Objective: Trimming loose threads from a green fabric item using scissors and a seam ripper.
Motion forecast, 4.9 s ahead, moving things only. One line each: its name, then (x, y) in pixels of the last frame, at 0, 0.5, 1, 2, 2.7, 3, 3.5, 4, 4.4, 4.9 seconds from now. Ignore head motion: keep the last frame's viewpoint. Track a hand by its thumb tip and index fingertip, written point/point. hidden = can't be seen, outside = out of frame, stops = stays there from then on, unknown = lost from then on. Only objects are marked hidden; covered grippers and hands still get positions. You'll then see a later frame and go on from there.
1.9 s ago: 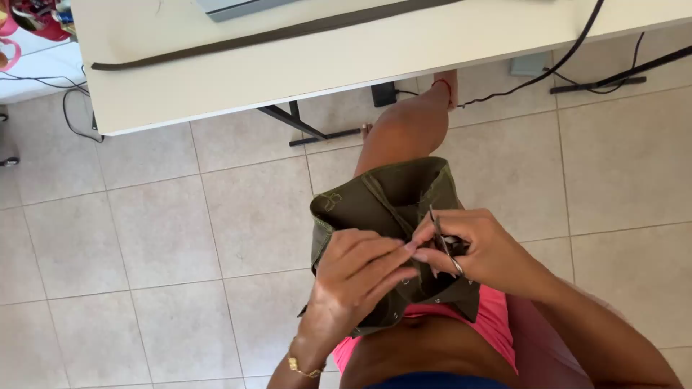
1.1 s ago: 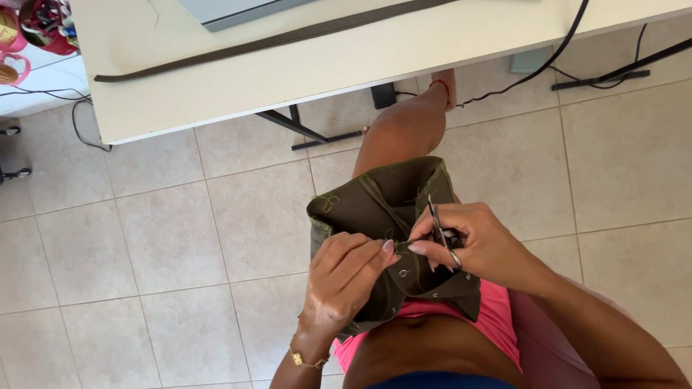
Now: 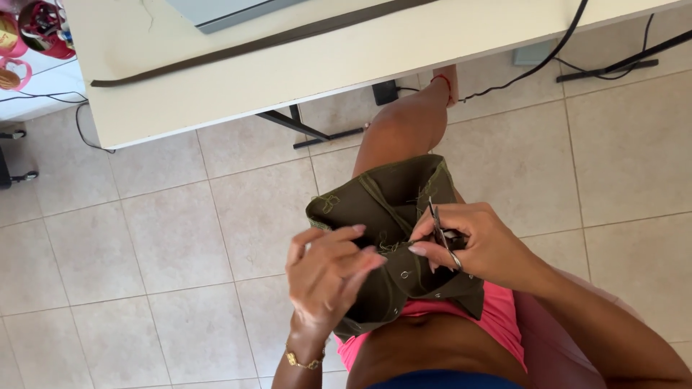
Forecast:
olive green fabric garment: (395, 238) (394, 236) (385, 233) (391, 232) (386, 249) (377, 259) (379, 258) (392, 273) (399, 272) outside
small metal scissors: (443, 237) (444, 240) (444, 295) (448, 290) (448, 291) (439, 301) hidden hidden hidden hidden
left hand: (381, 258)/(371, 258) (365, 253)/(379, 251) (415, 284)/(411, 274) (407, 276)/(407, 275) (293, 219)/(313, 219) outside (195, 28)/(191, 33) (399, 215)/(451, 233) (382, 213)/(415, 228) (381, 371)/(406, 365)
right hand: (411, 249)/(417, 249) (412, 255)/(418, 255) (418, 278)/(429, 276) (421, 274)/(430, 271) (419, 266)/(424, 266) (407, 293)/(395, 271) (431, 338)/(412, 332) (370, 350)/(351, 332) (376, 299)/(342, 292) (555, 339)/(576, 362)

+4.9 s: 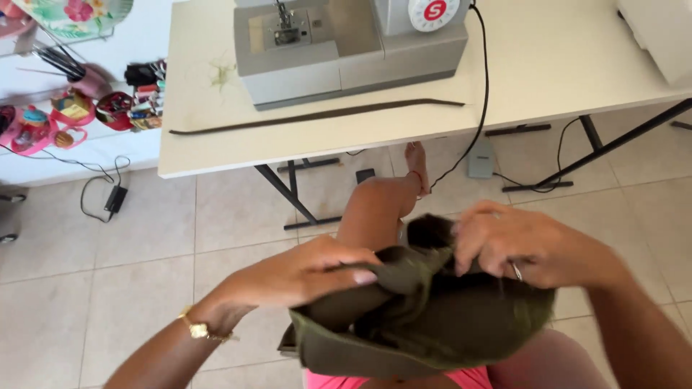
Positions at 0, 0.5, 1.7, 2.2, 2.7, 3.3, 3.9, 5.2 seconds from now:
olive green fabric garment: (422, 308) (382, 303) (389, 293) (393, 295) (387, 277) (370, 269) (375, 268) (383, 312)
small metal scissors: hidden hidden (421, 233) (480, 181) (492, 167) (392, 204) (361, 213) (343, 266)
left hand: (370, 283)/(387, 292) (349, 265)/(358, 268) (375, 243)/(385, 239) (376, 244)/(387, 244) (382, 230)/(393, 224) (307, 137)/(315, 137) (226, 74)/(213, 54) (291, 184)/(297, 189)
right hand: (478, 261)/(494, 280) (402, 261)/(388, 235) (399, 227)/(394, 224) (460, 167)/(457, 167) (470, 154)/(468, 163) (375, 219)/(366, 205) (346, 228)/(347, 216) (357, 281)/(377, 282)

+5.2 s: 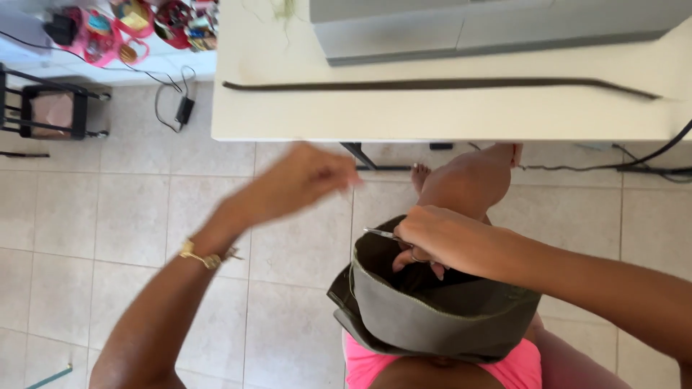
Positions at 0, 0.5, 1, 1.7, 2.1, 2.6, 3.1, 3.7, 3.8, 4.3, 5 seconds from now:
olive green fabric garment: (432, 297) (438, 287) (436, 283) (438, 286) (440, 304) (442, 312) (442, 320) (445, 322) (444, 324) (448, 325) (450, 317)
small metal scissors: (398, 240) (452, 238) (504, 177) (450, 235) (488, 231) (480, 256) (468, 269) (511, 254) (490, 268) (507, 253) (581, 224)
left hand: (358, 189)/(364, 195) outside outside/(280, 16) (418, 243)/(431, 237) (429, 262)/(443, 256) (431, 266)/(447, 258) (434, 273)/(449, 264) (434, 272)/(455, 262) (435, 271)/(454, 259) (433, 271)/(457, 263) (429, 266)/(454, 262)
right hand: (410, 260)/(432, 265) (441, 264)/(417, 222) (482, 192)/(477, 180) (429, 241)/(431, 226) (453, 227)/(454, 223) (447, 250)/(445, 243) (443, 261)/(444, 259) (472, 251)/(473, 248) (451, 272)/(457, 261) (463, 259)/(469, 256) (527, 219)/(529, 224)

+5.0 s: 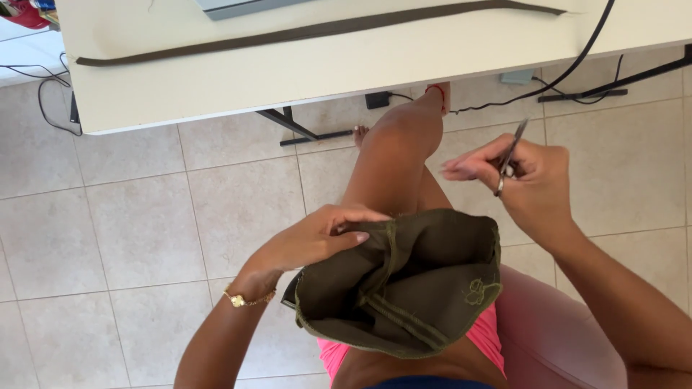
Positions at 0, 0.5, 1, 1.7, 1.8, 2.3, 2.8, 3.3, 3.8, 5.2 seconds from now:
olive green fabric garment: (397, 283) (398, 290) (405, 305) (407, 311) (408, 309) (394, 305) (395, 317) (396, 318) (401, 315) (394, 261)
small metal scissors: (509, 160) (453, 245) (515, 195) (506, 216) (499, 211) (450, 226) (366, 289) (379, 289) (405, 272) (436, 155)
left hand: (370, 234)/(395, 224) (411, 237)/(415, 234) (415, 258)/(427, 251) (416, 264)/(432, 251) (410, 265)/(429, 241) (330, 322)/(341, 277) (332, 303)/(358, 274) (334, 303)/(360, 271) (342, 299)/(367, 263) outside
right hand: (458, 165)/(461, 170) (418, 222)/(416, 216) (470, 175)/(475, 179) (485, 184)/(468, 193) (454, 207)/(451, 201) (407, 239)/(403, 224) (342, 285)/(331, 275) (348, 291)/(345, 274) (365, 273)/(366, 258) (399, 188)/(398, 152)

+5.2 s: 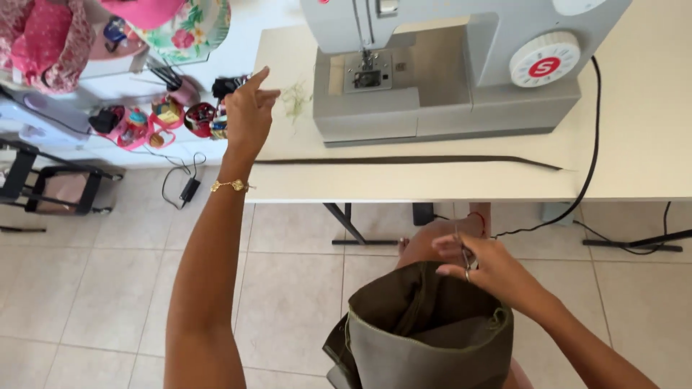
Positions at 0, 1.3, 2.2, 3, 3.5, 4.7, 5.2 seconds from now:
olive green fabric garment: (424, 330) (465, 338) (402, 316) (407, 315) (408, 313) (414, 321) (416, 323)
small metal scissors: (465, 253) hidden (401, 329) (424, 319) (424, 318) (438, 309) (436, 318)
left hand: (273, 101)/(272, 70) (420, 254)/(426, 269) (378, 344)/(382, 327) (379, 340)/(386, 325) (392, 329)/(389, 312) (389, 332)/(396, 315) (390, 334)/(398, 318)
right hand: (434, 273)/(435, 246) outside (373, 335)/(370, 317) (385, 319)/(387, 315) (398, 317)/(394, 305) (409, 297)/(412, 299) (407, 311)/(408, 308)

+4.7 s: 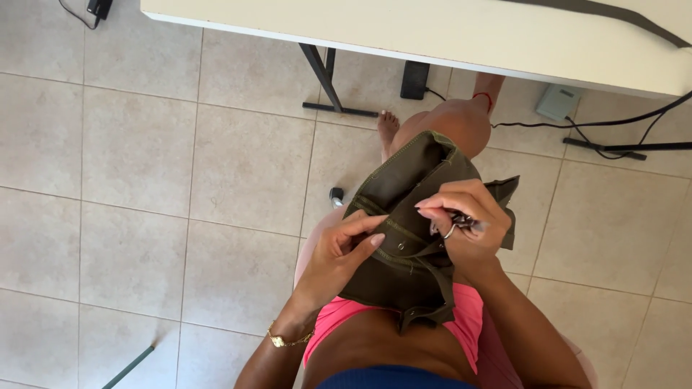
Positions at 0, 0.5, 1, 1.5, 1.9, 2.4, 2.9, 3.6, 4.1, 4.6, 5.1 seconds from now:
small metal scissors: (458, 221) (449, 229) (666, 220) (655, 231) (437, 292) (470, 270) (486, 275) (447, 293) (442, 296) (462, 298) (445, 295)
left hand: (387, 238)/(397, 217) (387, 239)/(398, 220) (395, 226)/(398, 219) (305, 206)/(338, 196) (386, 270)/(394, 260) (400, 280)/(414, 265) (401, 278)/(415, 256) (407, 282)/(419, 255) (410, 285)/(420, 265) (398, 297)/(402, 272) (400, 297)/(410, 272)
right hand: (423, 202)/(425, 204) (413, 215)/(414, 211) (627, 200)/(686, 181) (644, 208)/(658, 179) (397, 273)/(400, 261) (422, 254)/(426, 247) (438, 247)/(439, 248) (417, 261)/(413, 256) (411, 265)/(407, 258) (424, 276)/(422, 272) (411, 276)/(408, 271)

